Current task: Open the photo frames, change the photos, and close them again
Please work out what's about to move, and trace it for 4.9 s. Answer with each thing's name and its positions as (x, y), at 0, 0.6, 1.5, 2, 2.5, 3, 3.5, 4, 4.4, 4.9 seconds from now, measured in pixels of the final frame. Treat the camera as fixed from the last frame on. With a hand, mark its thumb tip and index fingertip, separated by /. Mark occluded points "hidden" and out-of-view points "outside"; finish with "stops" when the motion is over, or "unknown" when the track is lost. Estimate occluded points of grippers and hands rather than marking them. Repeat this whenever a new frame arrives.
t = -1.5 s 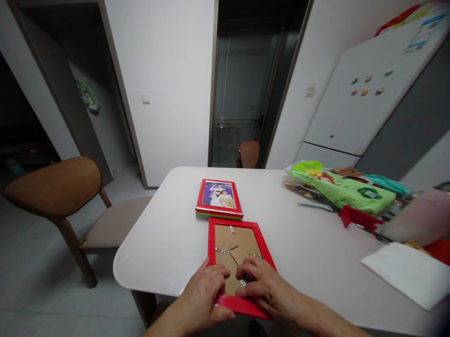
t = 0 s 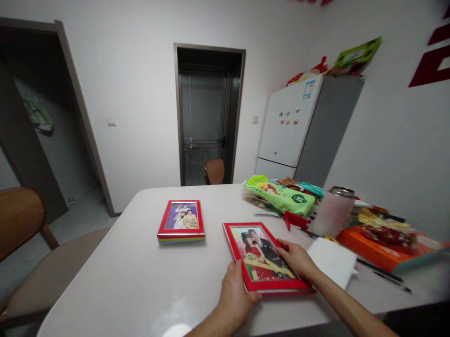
red frame for purple wedding photo: (182, 217) (181, 218) (198, 299) (186, 303) (183, 303) (181, 302) stops
brown backing board with stand: hidden hidden (192, 300) (184, 302) (180, 301) (177, 300) (178, 298) (179, 297) (179, 296) (149, 288)
purple wedding photo with beige paper back: (182, 216) (181, 217) hidden hidden hidden hidden hidden hidden hidden (190, 287)
left hand: (261, 298)/(249, 261) (181, 241)/(179, 241) unknown
right hand: (274, 246)/(268, 241) (190, 239)/(187, 229) (220, 274)/(215, 260) (215, 286)/(210, 266) (206, 275)/(202, 276) (181, 258)/(178, 256) (168, 278)/(166, 281) (182, 329)/(174, 333) (192, 297)/(184, 282) (190, 280)/(190, 264)

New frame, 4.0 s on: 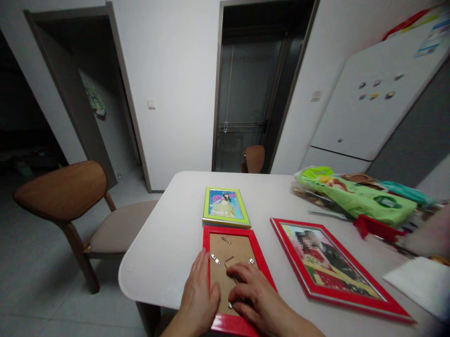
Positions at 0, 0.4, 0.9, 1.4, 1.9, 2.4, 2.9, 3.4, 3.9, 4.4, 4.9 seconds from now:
red frame for purple wedding photo: (236, 278) (237, 279) (240, 281) (249, 278) (254, 276) (251, 277) stops
brown backing board with stand: (235, 276) (237, 276) (212, 262) (177, 270) stops
purple wedding photo with beige paper back: hidden hidden (245, 270) (248, 275) (244, 262) (210, 269) (215, 271) (216, 268) (236, 258) (254, 271) (248, 274)
left hand: (213, 286)/(209, 255) (215, 282)/(208, 253) (191, 248)/(194, 251) (160, 257)/(157, 247) (273, 278)/(255, 233) (189, 263)/(184, 238) (190, 270)/(192, 248) (216, 321)/(223, 272) (224, 265)/(221, 247) (233, 322)/(237, 279) (178, 323)/(186, 272)
right hand: (240, 306)/(231, 307) (246, 280)/(235, 263) (246, 264)/(242, 248) (271, 265)/(268, 242) (265, 254)/(268, 231) (275, 261)/(271, 246) (257, 261)/(255, 246) (228, 256)/(220, 248) (252, 249)/(244, 239) (264, 250)/(253, 239) (251, 252)/(251, 244)

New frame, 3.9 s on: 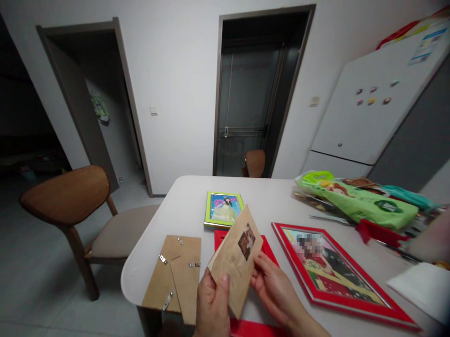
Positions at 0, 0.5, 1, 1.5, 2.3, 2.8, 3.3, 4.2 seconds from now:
red frame for purple wedding photo: (252, 283) (252, 283) (252, 283) (252, 283) (248, 275) stops
brown backing board with stand: (175, 272) (175, 272) (176, 273) (186, 273) (248, 271) (248, 272) (248, 271) (245, 274)
purple wedding photo with beige paper back: (237, 262) (255, 276) (250, 278) (252, 279) hidden hidden hidden hidden
left hand: (226, 269)/(223, 251) (235, 328)/(239, 284) (180, 329)/(188, 276) (173, 309)/(176, 281) (250, 330)/(242, 292) outside/(240, 300) outside/(240, 305) outside/(239, 299)
right hand: (254, 254)/(245, 244) (265, 255)/(254, 244) (252, 257)/(252, 249) (202, 310)/(192, 271) (267, 299)/(258, 278) (268, 269)/(262, 266) (260, 320)/(244, 308) (236, 240)/(235, 241)

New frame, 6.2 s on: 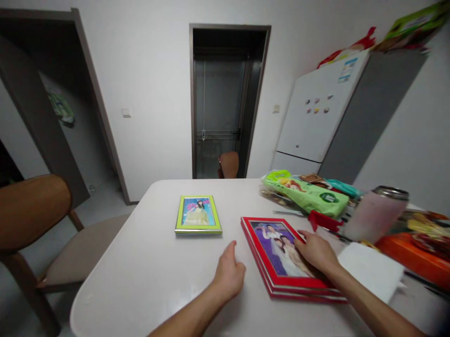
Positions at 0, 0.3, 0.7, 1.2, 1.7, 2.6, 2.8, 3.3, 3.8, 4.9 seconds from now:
lime green photo frame: (198, 214) (198, 217) (211, 240) (208, 290) (207, 282) (203, 282) (205, 282) (202, 282) (206, 282) (206, 281)
tan backing board with stand: hidden hidden hidden (204, 288) (202, 280) (200, 281) (200, 281) (198, 279) (203, 281) (203, 280)
blue photo of woman in yellow dress with beige paper back: (198, 213) (198, 216) (209, 237) hidden hidden hidden hidden hidden hidden hidden
left hand: (238, 264)/(236, 240) (193, 239)/(198, 231) (217, 273)/(212, 245) (185, 286)/(176, 254) (176, 290)/(173, 259) (175, 289)/(174, 261) (175, 290)/(173, 260) (210, 312)/(218, 306) (180, 281)/(180, 258) (181, 278)/(179, 258)
right hand: (294, 237)/(293, 230) (222, 236)/(221, 228) (236, 239)/(241, 225) outside/(173, 321) (198, 312)/(187, 293) (181, 271)/(183, 280) (197, 271)/(194, 268) (216, 297)/(208, 272) (202, 252)/(200, 252) (211, 286)/(206, 267)

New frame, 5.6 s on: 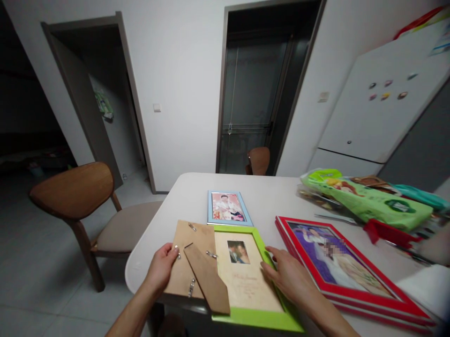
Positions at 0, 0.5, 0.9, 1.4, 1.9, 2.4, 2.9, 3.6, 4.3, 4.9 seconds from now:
tan backing board with stand: (195, 261) (188, 266) (179, 266) (179, 266) (179, 266) (179, 266) (179, 266) (179, 266) (182, 273) (250, 278)
blue photo of woman in yellow dress with beige paper back: (247, 271) (251, 267) (237, 245) (212, 265) (216, 266) (221, 245) (255, 267) (251, 269) (249, 272) hidden
left hand: (182, 246)/(185, 251) (191, 251)/(187, 233) (253, 269)/(243, 229) (186, 268)/(183, 242) (210, 292)/(210, 255) (215, 250)/(215, 235) (218, 303)/(216, 266) (221, 328)/(224, 280) (166, 300)/(180, 286) (263, 306)/(264, 300)
right hand: (265, 261)/(264, 247) (273, 258)/(272, 238) (266, 251)/(271, 232) (274, 262)/(275, 247) (236, 259)/(235, 248) (241, 247)/(237, 244) (265, 252)/(255, 239) (263, 249)/(256, 244) (222, 274)/(220, 258) (289, 322)/(264, 274)

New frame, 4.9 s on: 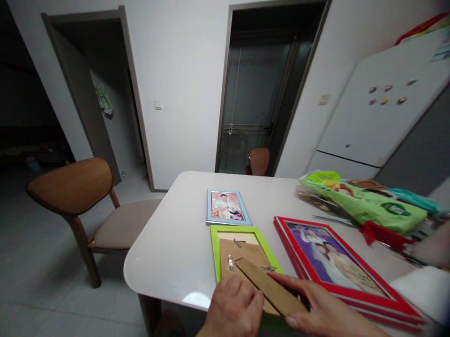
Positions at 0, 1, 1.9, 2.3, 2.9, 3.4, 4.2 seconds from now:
lime green photo frame: (246, 271) (250, 266) (248, 266) (246, 267) (244, 267) (242, 266) (278, 247)
tan backing board with stand: (250, 274) (249, 263) (247, 262) (245, 264) (242, 264) (241, 263) (272, 239)
left hand: (261, 302)/(263, 297) (252, 331)/(242, 294) (240, 327)/(236, 297) (240, 327)/(234, 297) (238, 327)/(231, 296) (235, 325)/(230, 298) (282, 299)/(271, 283)
right hand: (287, 318)/(263, 272) (267, 255)/(261, 252) (228, 257)/(224, 261) (229, 250)/(228, 254) (236, 241)/(234, 244) (245, 290)/(237, 294) (278, 263)/(260, 256)

